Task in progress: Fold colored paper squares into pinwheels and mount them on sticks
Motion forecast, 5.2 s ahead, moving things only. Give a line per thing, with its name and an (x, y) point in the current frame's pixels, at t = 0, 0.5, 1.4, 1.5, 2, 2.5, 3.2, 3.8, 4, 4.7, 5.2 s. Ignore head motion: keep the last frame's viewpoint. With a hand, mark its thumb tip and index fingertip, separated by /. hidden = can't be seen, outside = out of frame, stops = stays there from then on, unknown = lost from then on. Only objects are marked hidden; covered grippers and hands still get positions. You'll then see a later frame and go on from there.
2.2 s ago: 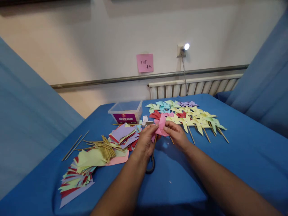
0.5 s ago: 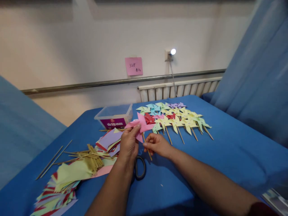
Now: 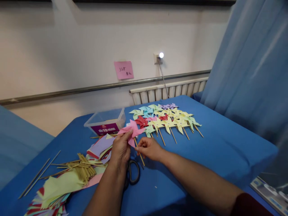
pink paper pinwheel on a stick: (133, 133) (139, 135) (153, 133) (153, 134) (153, 135) (151, 134) (193, 123) (192, 123) (192, 126) stops
left hand: (135, 130)/(132, 130) (141, 133)/(139, 135) (139, 133)/(137, 132) (139, 133)/(136, 132) (135, 133)/(134, 131) (138, 133)/(137, 132) (144, 133)/(143, 132) (147, 134)/(145, 134) (145, 136)/(144, 135) (117, 145)/(113, 141) (109, 150)/(106, 152)
right hand: (132, 149)/(139, 149) (139, 151)/(143, 153) (156, 145)/(158, 148) (156, 145)/(159, 149) (156, 145)/(159, 149) (155, 146)/(158, 149) (196, 134)/(200, 139) (193, 131)/(195, 136) (150, 133)/(152, 139) (137, 143)/(139, 148) (136, 147)/(138, 151)

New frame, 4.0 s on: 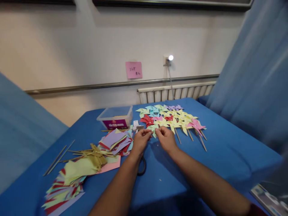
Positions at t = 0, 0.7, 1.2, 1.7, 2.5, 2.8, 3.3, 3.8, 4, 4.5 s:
purple paper square: (112, 139) (112, 139) (119, 138) (118, 138) (144, 120) (148, 124) (145, 130) (145, 130) (146, 127) (137, 129)
left hand: (152, 132)/(151, 132) (126, 138)/(123, 134) (119, 141)/(116, 144) (116, 140)/(114, 144) (137, 125)/(135, 127) (144, 127)/(142, 130) (143, 130)/(141, 132) (145, 131)/(141, 134) (143, 130)/(140, 130) (143, 130)/(143, 130)
right hand: (157, 130)/(158, 136) (144, 138)/(146, 143) (143, 141)/(145, 145) (141, 144)/(143, 147) (147, 133)/(150, 125) (149, 131)/(150, 128) (152, 128)/(151, 128) (152, 129)/(152, 128) (154, 128)/(155, 127) (151, 136)/(147, 135)

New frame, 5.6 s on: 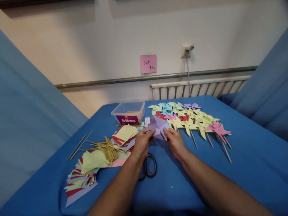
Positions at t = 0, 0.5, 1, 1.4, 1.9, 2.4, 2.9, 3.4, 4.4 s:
purple paper square: (158, 127) (157, 127) (151, 127) (153, 128) (155, 128) (156, 129) (156, 129) (156, 129) (163, 132)
left hand: (156, 129)/(155, 128) (157, 129)/(156, 127) (153, 127)/(151, 124) (154, 129)/(153, 124) (159, 131)/(158, 128) (161, 133)/(160, 129) (162, 134)/(160, 130) (161, 134)/(160, 132) (159, 133)/(156, 128)
right hand: (164, 129)/(165, 136) (162, 131)/(163, 136) (162, 135)/(165, 125) (159, 137)/(156, 135) (161, 133)/(162, 136) (161, 134)/(162, 137) (161, 134)/(162, 138) (161, 135)/(163, 137) (163, 132)/(165, 127)

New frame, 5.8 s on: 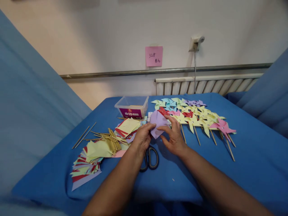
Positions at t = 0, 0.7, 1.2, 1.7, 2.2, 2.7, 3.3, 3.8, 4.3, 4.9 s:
purple paper square: (158, 124) (161, 124) (161, 125) (160, 125) (166, 135) (165, 130) (164, 129) (160, 127) stops
left hand: (157, 125)/(155, 124) (163, 128)/(158, 128) (164, 128)/(159, 129) (164, 128)/(159, 130) (162, 135)/(160, 135) (162, 130)/(161, 129) (165, 129)/(163, 131) (160, 126)/(159, 124) (160, 127)/(159, 123) (164, 129)/(162, 126)
right hand: (163, 136)/(158, 129) (165, 129)/(166, 132) (165, 129)/(166, 132) (164, 130)/(166, 133) (164, 131)/(165, 124) (164, 128)/(167, 123) (165, 127)/(169, 123) (167, 131)/(169, 119) (162, 132)/(161, 133) (166, 130)/(166, 132)

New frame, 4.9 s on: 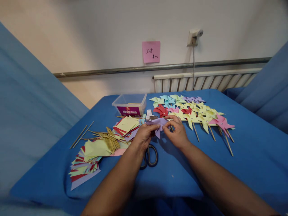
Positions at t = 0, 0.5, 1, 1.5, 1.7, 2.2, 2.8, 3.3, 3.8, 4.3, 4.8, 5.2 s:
purple paper square: (159, 125) (159, 125) (159, 127) (162, 137) (162, 138) (162, 138) (160, 126) (157, 125) (152, 123) (156, 123) stops
left hand: (162, 126)/(160, 123) (163, 127)/(161, 123) (162, 129)/(161, 128) (160, 138)/(158, 138) (162, 139)/(161, 139) (158, 139)/(158, 139) (163, 126)/(160, 127) (158, 124)/(154, 126) (155, 122)/(154, 119) (158, 124)/(157, 122) unknown
right hand: (164, 127)/(165, 130) (164, 127)/(165, 130) (163, 126)/(165, 123) (161, 135)/(161, 122) (160, 139)/(158, 128) (160, 138)/(160, 130) (163, 124)/(166, 121) (167, 121)/(170, 120) (161, 132)/(159, 124) (160, 131)/(159, 131) (163, 129)/(161, 118) (161, 129)/(158, 127)

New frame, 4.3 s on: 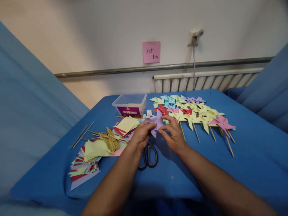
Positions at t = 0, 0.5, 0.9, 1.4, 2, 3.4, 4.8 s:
purple paper square: (156, 123) (156, 123) (157, 124) (157, 123) (158, 123) (160, 124) (162, 125)
right hand: (160, 131)/(158, 131) (162, 129)/(161, 118) (161, 129)/(158, 128) (161, 127)/(162, 129) (162, 126)/(163, 128) (162, 126)/(165, 131) (162, 126)/(165, 122)

